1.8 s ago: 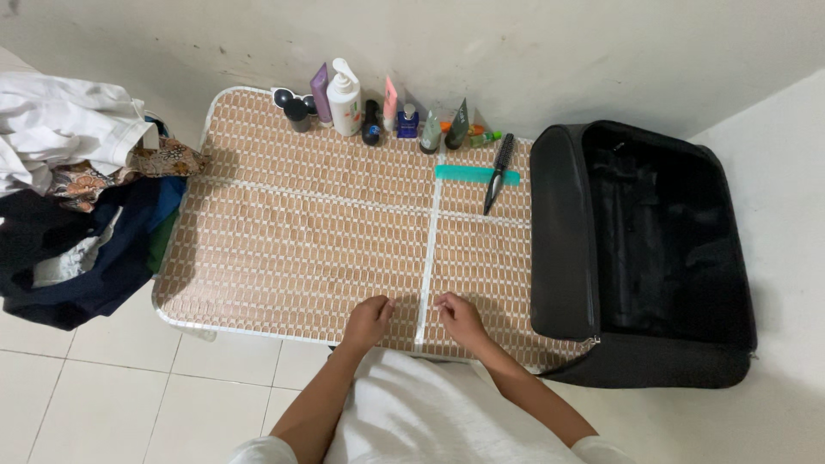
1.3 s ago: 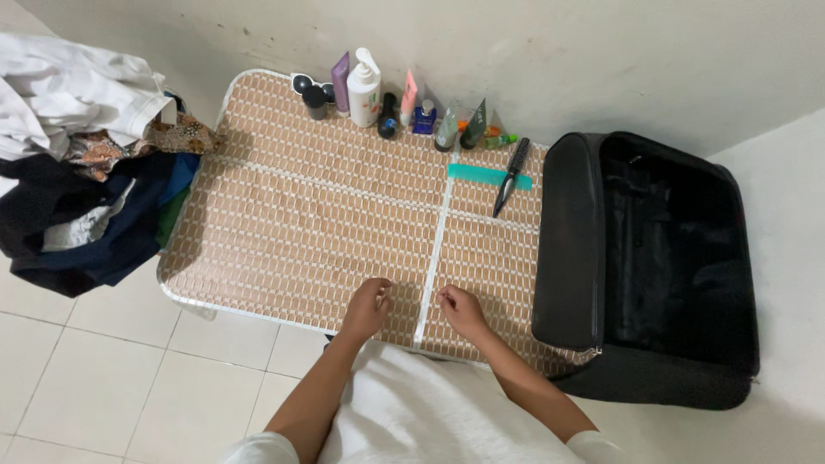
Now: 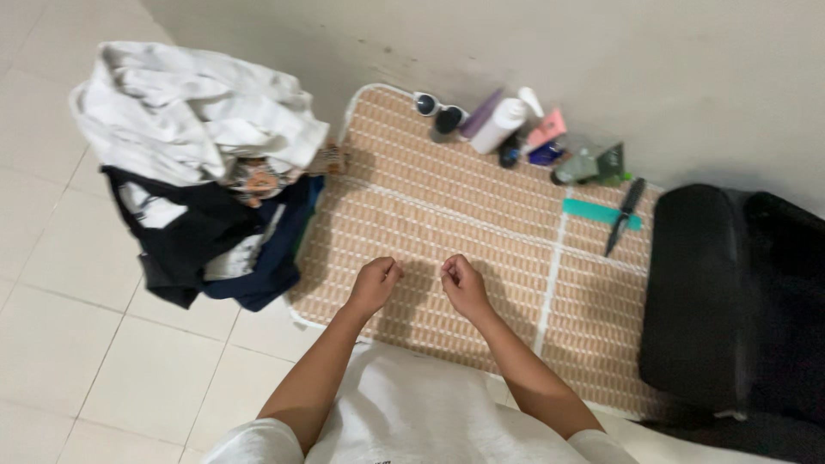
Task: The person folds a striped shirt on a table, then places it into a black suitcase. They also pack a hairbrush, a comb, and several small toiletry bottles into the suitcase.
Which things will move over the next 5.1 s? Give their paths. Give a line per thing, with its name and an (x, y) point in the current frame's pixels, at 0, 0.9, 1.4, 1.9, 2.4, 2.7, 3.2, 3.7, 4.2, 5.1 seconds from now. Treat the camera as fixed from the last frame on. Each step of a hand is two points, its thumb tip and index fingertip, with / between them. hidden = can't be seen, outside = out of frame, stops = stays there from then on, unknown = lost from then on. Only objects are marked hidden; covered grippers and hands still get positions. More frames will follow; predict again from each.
white striped shirt with black collar: (193, 135) (193, 135) (231, 161) (322, 178) (441, 236) (438, 231) (452, 229) (448, 238) (464, 248) (463, 252)
left hand: (399, 264)/(397, 275) (275, 246)/(262, 235) (280, 257)/(258, 239) (292, 236)/(281, 231) (417, 296)/(397, 263) (435, 296)/(420, 262) (501, 292)/(486, 286) (439, 235)/(443, 242) (415, 235)/(409, 205) (436, 240)/(428, 236)
right hand: (442, 271)/(446, 270) (261, 177)/(255, 143) (257, 179)/(264, 167) (386, 232)/(393, 219) (511, 304)/(508, 286) (505, 320)/(504, 314) (482, 333)/(504, 288) (516, 315)/(504, 293) (582, 299)/(590, 276) (536, 291)/(549, 281)

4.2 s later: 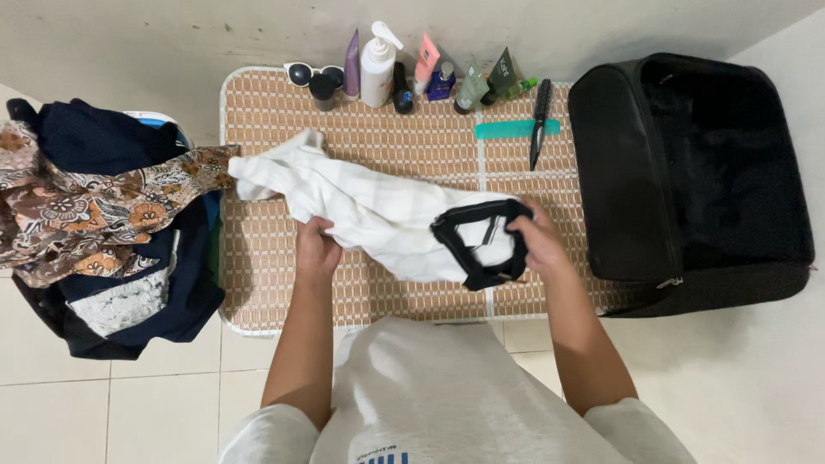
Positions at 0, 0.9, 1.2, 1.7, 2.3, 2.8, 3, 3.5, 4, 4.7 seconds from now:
white striped shirt with black collar: (387, 217) (392, 218) (393, 216) (398, 220) (400, 229) (427, 222) (423, 226) (406, 228) (400, 253) (437, 249)
left hand: (328, 224)/(314, 194) (353, 220)/(344, 219) (439, 238)/(438, 245) (431, 234)/(433, 234) (371, 213)/(370, 218) (425, 239)/(411, 224) (413, 229)/(412, 218) (358, 202)/(371, 197) (375, 213)/(383, 209) (441, 250)/(437, 235)
right hand: (512, 225)/(515, 198) (474, 230)/(484, 216) (457, 242)/(455, 229) (450, 243)/(453, 224) (467, 230)/(457, 217) (466, 234)/(467, 219) (461, 242)/(475, 218) (469, 219)/(469, 208) (434, 247)/(427, 236) (456, 229)/(450, 227)

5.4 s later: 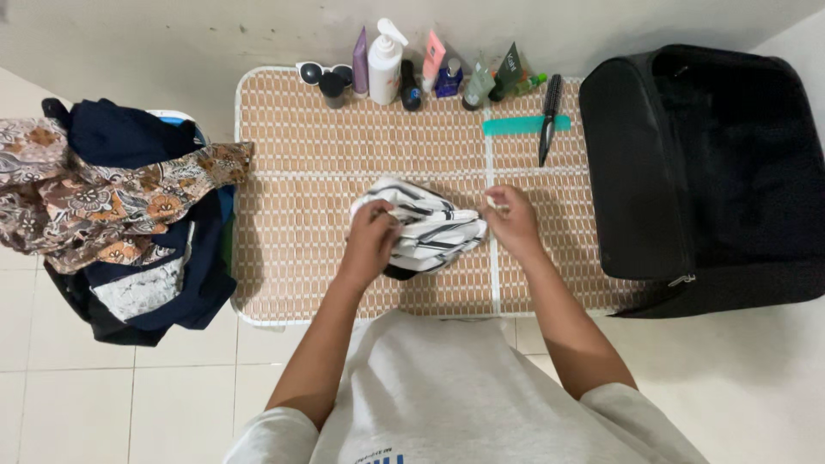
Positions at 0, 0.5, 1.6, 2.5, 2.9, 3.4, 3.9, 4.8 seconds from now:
white striped shirt with black collar: (420, 229) (431, 221) (433, 234) (416, 228) (411, 227) (410, 234) (408, 241) (450, 236)
left hand: (398, 231)/(395, 225) (411, 244)/(412, 236) (429, 227)/(408, 207) (375, 212)/(381, 217) (372, 206)/(354, 193) (293, 204)/(303, 204) (360, 190)/(371, 198) (414, 255)/(398, 249)
right hand: (481, 206)/(484, 197) (444, 257)/(440, 214) (439, 243)/(449, 236) (449, 226)/(451, 220) (455, 209)/(443, 208) (495, 196)/(492, 191) (425, 229)/(423, 211) (470, 250)/(484, 238)

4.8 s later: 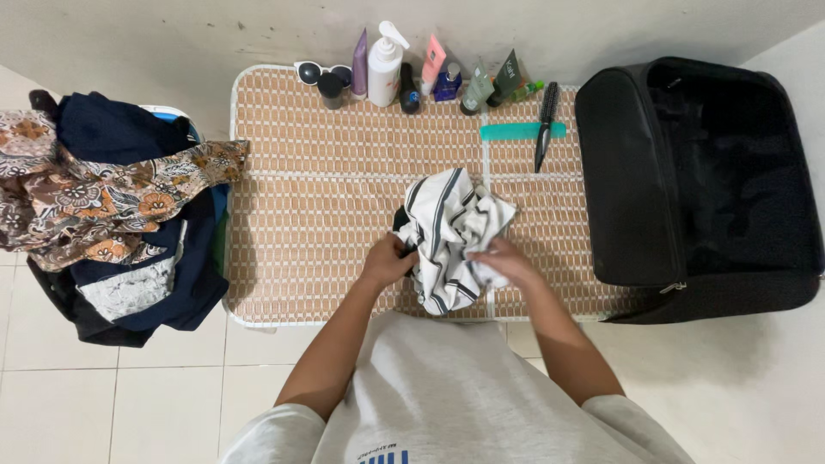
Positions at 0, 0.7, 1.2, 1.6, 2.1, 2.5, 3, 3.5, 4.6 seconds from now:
white striped shirt with black collar: (451, 240) (426, 203) (417, 226) (409, 228) (401, 188) (403, 188) (397, 198) (397, 208) (404, 208)
left hand: (416, 258)/(399, 251) (310, 207)/(309, 208) (286, 228)/(263, 240) (318, 253)/(288, 242) (293, 199)/(283, 193) (330, 216)/(315, 212) (347, 250)/(344, 239) (325, 246)/(312, 265) (337, 256)/(339, 239)
right hand: (471, 254)/(485, 242) (545, 183)/(532, 175) (528, 215)/(546, 212) (504, 251)/(512, 249) (575, 190)/(560, 187) (454, 232)/(451, 232) (353, 197)/(347, 189) (374, 191)/(374, 190) (368, 212)/(369, 211)

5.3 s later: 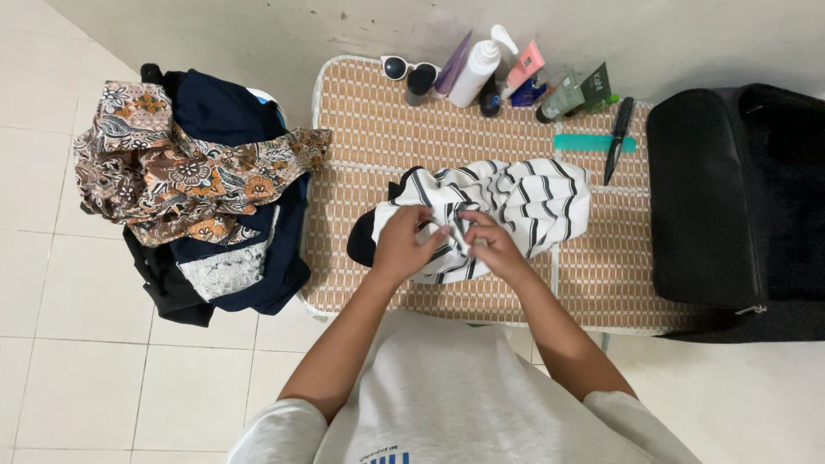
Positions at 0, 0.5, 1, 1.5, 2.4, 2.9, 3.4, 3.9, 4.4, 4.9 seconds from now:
white striped shirt with black collar: (477, 217) (486, 216) (498, 226) (503, 233) (496, 236) (487, 237) (489, 239) (478, 232) (493, 191) (486, 220)
left hand: (442, 233)/(427, 220) (422, 200)/(429, 207) (443, 225)/(453, 228) (485, 255)/(466, 242) (420, 224)/(431, 221) (421, 231)/(414, 232) (426, 243)/(416, 245) (435, 243)/(416, 245) (409, 258)/(394, 245) (410, 230)/(391, 226)
right hand: (472, 251)/(474, 250) (465, 272)/(472, 271) (474, 240)/(475, 236) (519, 208)/(492, 214) (493, 225)/(499, 229) (515, 205)/(506, 215) (516, 255)/(509, 257) (555, 194)/(553, 196) (647, 197)/(625, 183) (585, 218)/(585, 217)

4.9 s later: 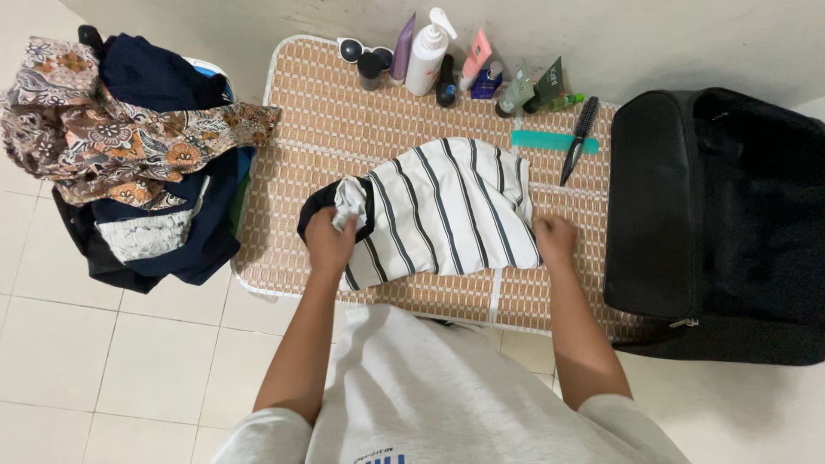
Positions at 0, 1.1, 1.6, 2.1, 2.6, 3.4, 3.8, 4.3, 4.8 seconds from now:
white striped shirt with black collar: (436, 213) (451, 229) (437, 227) (432, 236) (439, 239) (444, 233) (437, 235) stops
left hand: (353, 215)/(336, 210) (349, 225)/(335, 213) (366, 249)/(351, 243) (363, 244)/(327, 237) (323, 223)/(316, 215) (360, 244)/(346, 212) (331, 228)/(318, 209) (366, 227)/(357, 227) (381, 228)/(389, 229)
right hand: (538, 219)/(540, 218) (563, 228)/(577, 220) (518, 204)/(534, 191) (443, 229)/(439, 221) (449, 275)/(452, 270) (408, 255)/(409, 250) (427, 233)/(424, 238) (432, 242)/(435, 243) (416, 254)/(417, 221)

